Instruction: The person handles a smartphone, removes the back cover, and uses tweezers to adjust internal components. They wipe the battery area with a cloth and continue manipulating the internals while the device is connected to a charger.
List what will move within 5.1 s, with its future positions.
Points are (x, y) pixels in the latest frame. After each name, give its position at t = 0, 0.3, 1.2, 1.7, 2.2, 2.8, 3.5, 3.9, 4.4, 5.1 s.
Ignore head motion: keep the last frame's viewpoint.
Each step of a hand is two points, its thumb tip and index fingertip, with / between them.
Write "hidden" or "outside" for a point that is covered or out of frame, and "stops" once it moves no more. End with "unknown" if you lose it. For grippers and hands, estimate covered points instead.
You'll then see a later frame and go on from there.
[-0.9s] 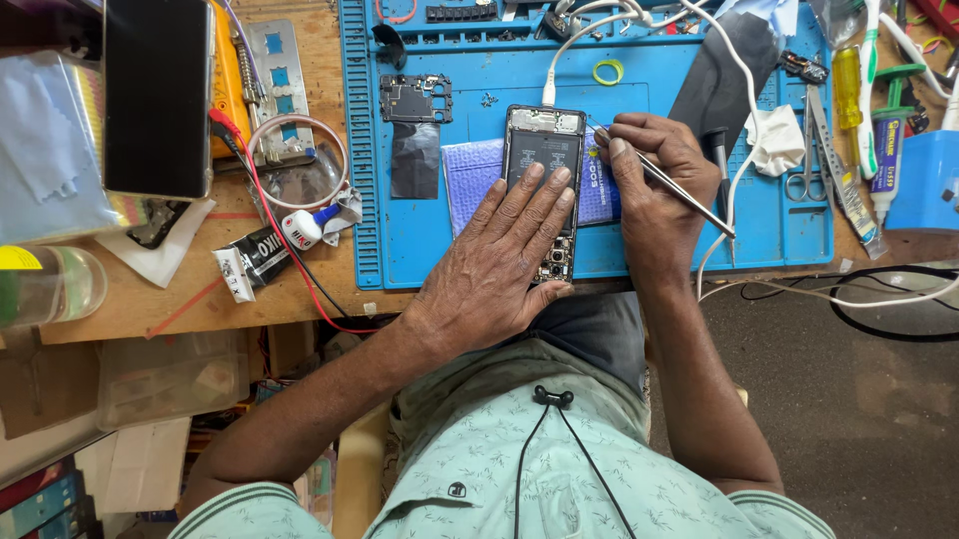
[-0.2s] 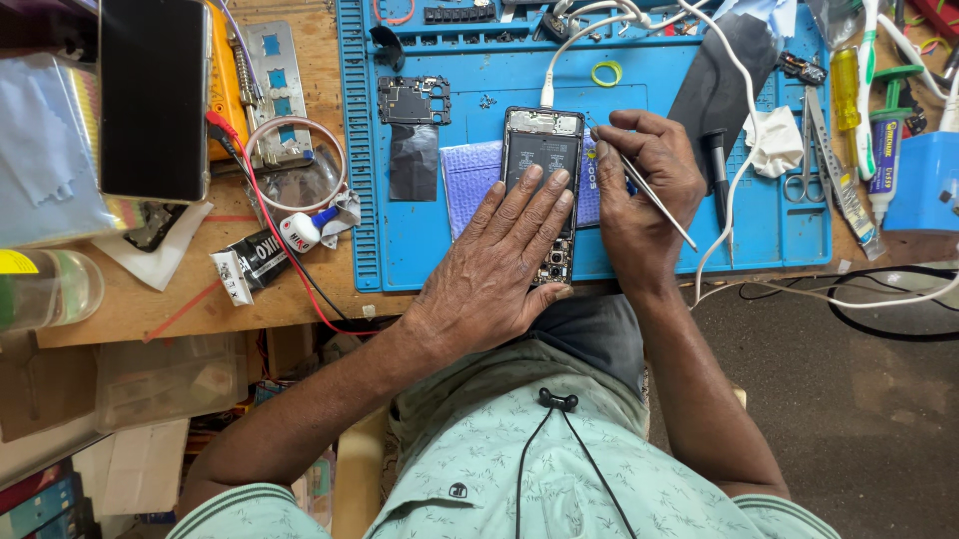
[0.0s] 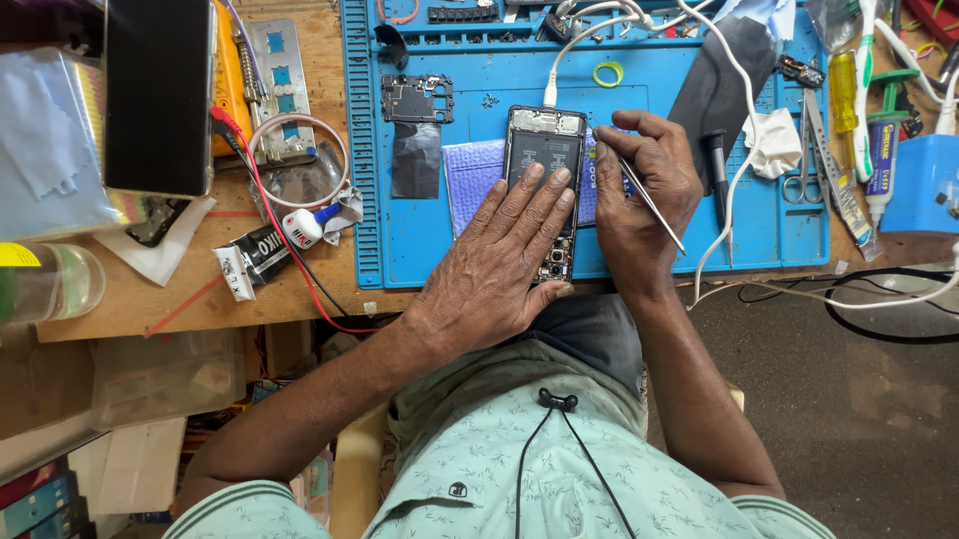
opened smartphone: (541, 192) (541, 192) (541, 199) (547, 201) (560, 207) (528, 199) (525, 195) (522, 196) (509, 194) (508, 195)
metal tweezers: (644, 196) (643, 197) (677, 185) (695, 335) (720, 211) (674, 279) (668, 265) (662, 263) (643, 223) (643, 233)
right hand: (599, 147)/(601, 130) (599, 150)/(599, 133) (624, 150)/(632, 129) (616, 338)/(615, 320) (652, 181)/(665, 160) (631, 238)/(637, 223) (621, 222)/(626, 208) (615, 204)/(619, 189) (603, 192)/(607, 178) (596, 182)/(601, 169)

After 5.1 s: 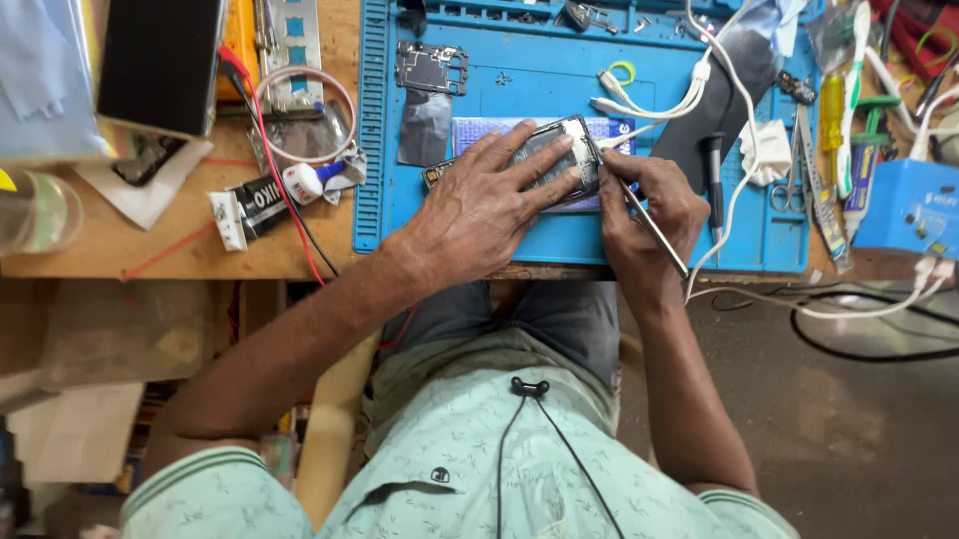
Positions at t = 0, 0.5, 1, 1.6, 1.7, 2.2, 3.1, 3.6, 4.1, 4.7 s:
opened smartphone: (517, 168) (516, 169) (516, 168) (513, 166) (512, 166) (514, 166) (522, 180) (524, 181) (532, 182) (521, 173)
metal tweezers: (646, 216) (650, 211) (655, 192) (651, 183) (648, 184) (650, 178) (679, 169) (717, 181) (716, 229) (677, 248)
left hand: (538, 209)/(577, 167) (534, 212)/(577, 169) (537, 208)/(577, 163) (536, 206)/(573, 165) (532, 206)/(573, 165) (534, 207)/(575, 166) (585, 106)/(577, 109) (579, 94)/(575, 94) (588, 290)/(600, 257) (572, 207)/(571, 132)
right hand: (604, 162)/(611, 149) (604, 156)/(606, 144) (605, 145)/(608, 133) (600, 145)/(604, 132) (600, 142)/(602, 129) (597, 136)/(598, 126) (627, 135)/(626, 124) (674, 132)/(672, 129) (664, 178)/(670, 169) (628, 203)/(630, 190)

